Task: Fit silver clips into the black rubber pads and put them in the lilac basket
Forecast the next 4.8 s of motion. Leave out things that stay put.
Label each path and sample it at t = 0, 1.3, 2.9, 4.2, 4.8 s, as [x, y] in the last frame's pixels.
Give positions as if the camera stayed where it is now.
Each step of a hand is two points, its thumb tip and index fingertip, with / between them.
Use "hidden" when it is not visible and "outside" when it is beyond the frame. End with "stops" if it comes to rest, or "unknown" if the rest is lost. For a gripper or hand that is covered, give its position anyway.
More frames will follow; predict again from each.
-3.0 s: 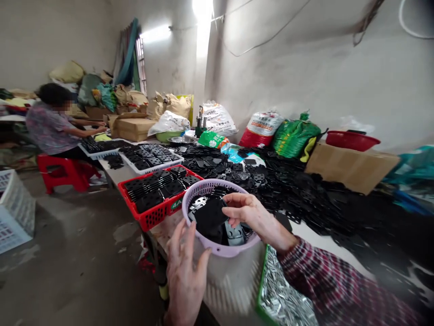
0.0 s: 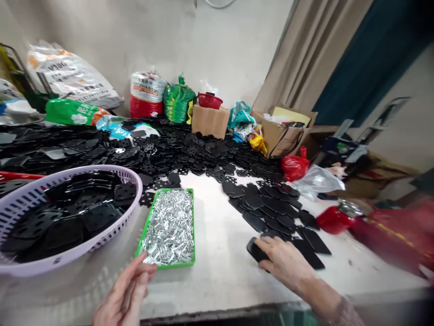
solid black pad: [258, 250] [156, 264] hidden [181, 237] [169, 249]
perforated black plate: hidden hidden hidden [181, 230] [169, 243]
right hand: [264, 256]/[256, 251] [193, 233]/[190, 240] [219, 179]/[222, 176] [187, 224]/[182, 213] [177, 234]/[171, 230]

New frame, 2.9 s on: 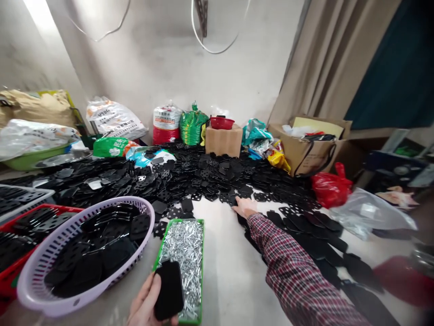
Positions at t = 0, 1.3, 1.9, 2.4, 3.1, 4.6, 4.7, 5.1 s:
solid black pad: hidden [183, 292] [171, 305] [141, 301] [142, 302] [169, 291] [169, 293] [169, 296]
perforated black plate: hidden [183, 282] [171, 297] [141, 297] [142, 298] [169, 287] [169, 289] [170, 292]
right hand: [233, 205]/[237, 202] [190, 275]/[187, 257] [177, 289]/[175, 279] [184, 263]/[182, 266] [183, 280]/[183, 287] [182, 262]/[175, 253] [185, 262]/[173, 247] [185, 266]/[174, 243]

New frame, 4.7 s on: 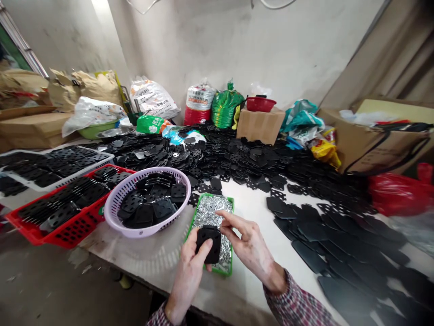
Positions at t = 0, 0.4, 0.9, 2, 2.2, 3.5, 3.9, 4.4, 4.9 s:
solid black pad: [208, 245] [209, 247] [204, 244] [197, 256] [184, 246] [202, 242] [207, 244] [206, 242] [204, 242]
perforated black plate: [208, 243] [209, 245] [204, 242] [198, 252] [186, 244] hidden hidden hidden hidden
left hand: [210, 237]/[209, 229] [213, 241]/[212, 233] [204, 235]/[205, 226] [185, 244]/[196, 225] [184, 235]/[184, 220] [198, 230]/[195, 218] [203, 230]/[202, 218] [202, 228]/[201, 216] [202, 227]/[200, 214]
right hand: [224, 225]/[214, 211] [225, 228]/[216, 208] [216, 229]/[212, 227] [198, 228]/[190, 227] [209, 225]/[204, 225] [214, 224]/[211, 223] [220, 226]/[211, 213] [222, 225]/[214, 204] [218, 226]/[211, 205]

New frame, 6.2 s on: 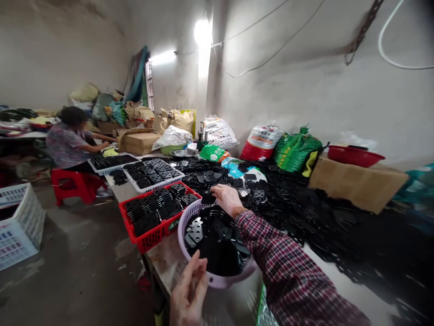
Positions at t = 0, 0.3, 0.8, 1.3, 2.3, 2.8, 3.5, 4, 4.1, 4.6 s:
solid black pad: [209, 197] [207, 209] [207, 211] [207, 211] hidden hidden hidden hidden hidden hidden
left hand: [203, 273]/[198, 254] [202, 276]/[197, 256] [204, 273]/[198, 254] [205, 272]/[200, 255] outside outside outside [294, 321]/[289, 310] [286, 314]/[283, 306] [278, 312]/[265, 305]
right hand: [214, 194]/[211, 195] [210, 205]/[210, 204] [208, 210]/[208, 205] [208, 209]/[210, 206] outside outside outside outside outside [345, 283]/[345, 284]

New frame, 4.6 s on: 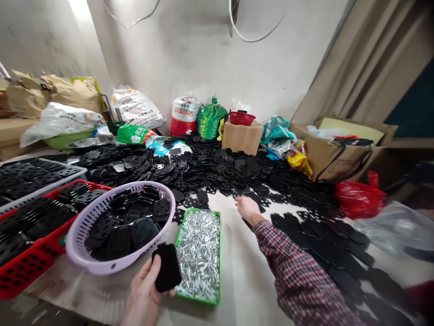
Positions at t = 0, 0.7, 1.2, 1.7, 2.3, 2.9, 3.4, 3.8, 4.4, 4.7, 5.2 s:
solid black pad: [167, 267] [179, 265] [187, 267] [187, 266] [202, 267] [196, 261] [200, 258] [204, 260] [210, 269] [209, 270] [194, 271]
perforated black plate: hidden [225, 212] [225, 222] [237, 222] [219, 247] [196, 255] [214, 256] [208, 265] [208, 262] [209, 262] [194, 267]
left hand: [168, 254]/[169, 253] [177, 254]/[179, 252] [181, 256]/[184, 252] [181, 257]/[186, 251] [193, 253]/[204, 252] [198, 257]/[199, 245] [200, 255]/[201, 245] [203, 259]/[205, 249] [200, 259]/[201, 243] [199, 258]/[199, 244] [190, 261]/[190, 253]
right hand: [232, 205]/[232, 205] [228, 211]/[227, 213] [228, 229]/[225, 217] [237, 221]/[233, 221] [220, 247]/[219, 245] [207, 256]/[204, 239] [221, 241]/[207, 231] [209, 241]/[199, 232] [212, 245]/[209, 242] [212, 248]/[208, 245] [212, 245]/[206, 247]

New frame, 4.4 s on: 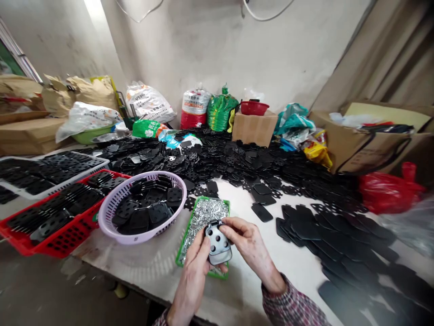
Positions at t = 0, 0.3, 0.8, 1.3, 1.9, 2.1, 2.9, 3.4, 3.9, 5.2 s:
solid black pad: [218, 246] [218, 247] [204, 248] [185, 244] [188, 247] [201, 248] [206, 247] [204, 242] [205, 251] [207, 251]
perforated black plate: [217, 240] [218, 241] [204, 244] [185, 241] [188, 244] [201, 245] [206, 244] [204, 240] [206, 249] [208, 246]
left hand: [209, 236]/[211, 225] [208, 236]/[209, 226] [200, 239]/[200, 233] [184, 237]/[185, 229] [190, 238]/[193, 232] [202, 240]/[204, 234] [208, 239]/[208, 233] [199, 233]/[200, 227] [199, 250]/[199, 229] [211, 246]/[205, 227]
right hand: [220, 225]/[218, 224] [220, 228]/[217, 226] [221, 226]/[215, 228] [209, 233]/[207, 235] [209, 225]/[209, 227] [209, 228]/[209, 229] [219, 227]/[209, 211] [212, 226]/[210, 223] [208, 229]/[201, 221] [209, 224]/[208, 232]

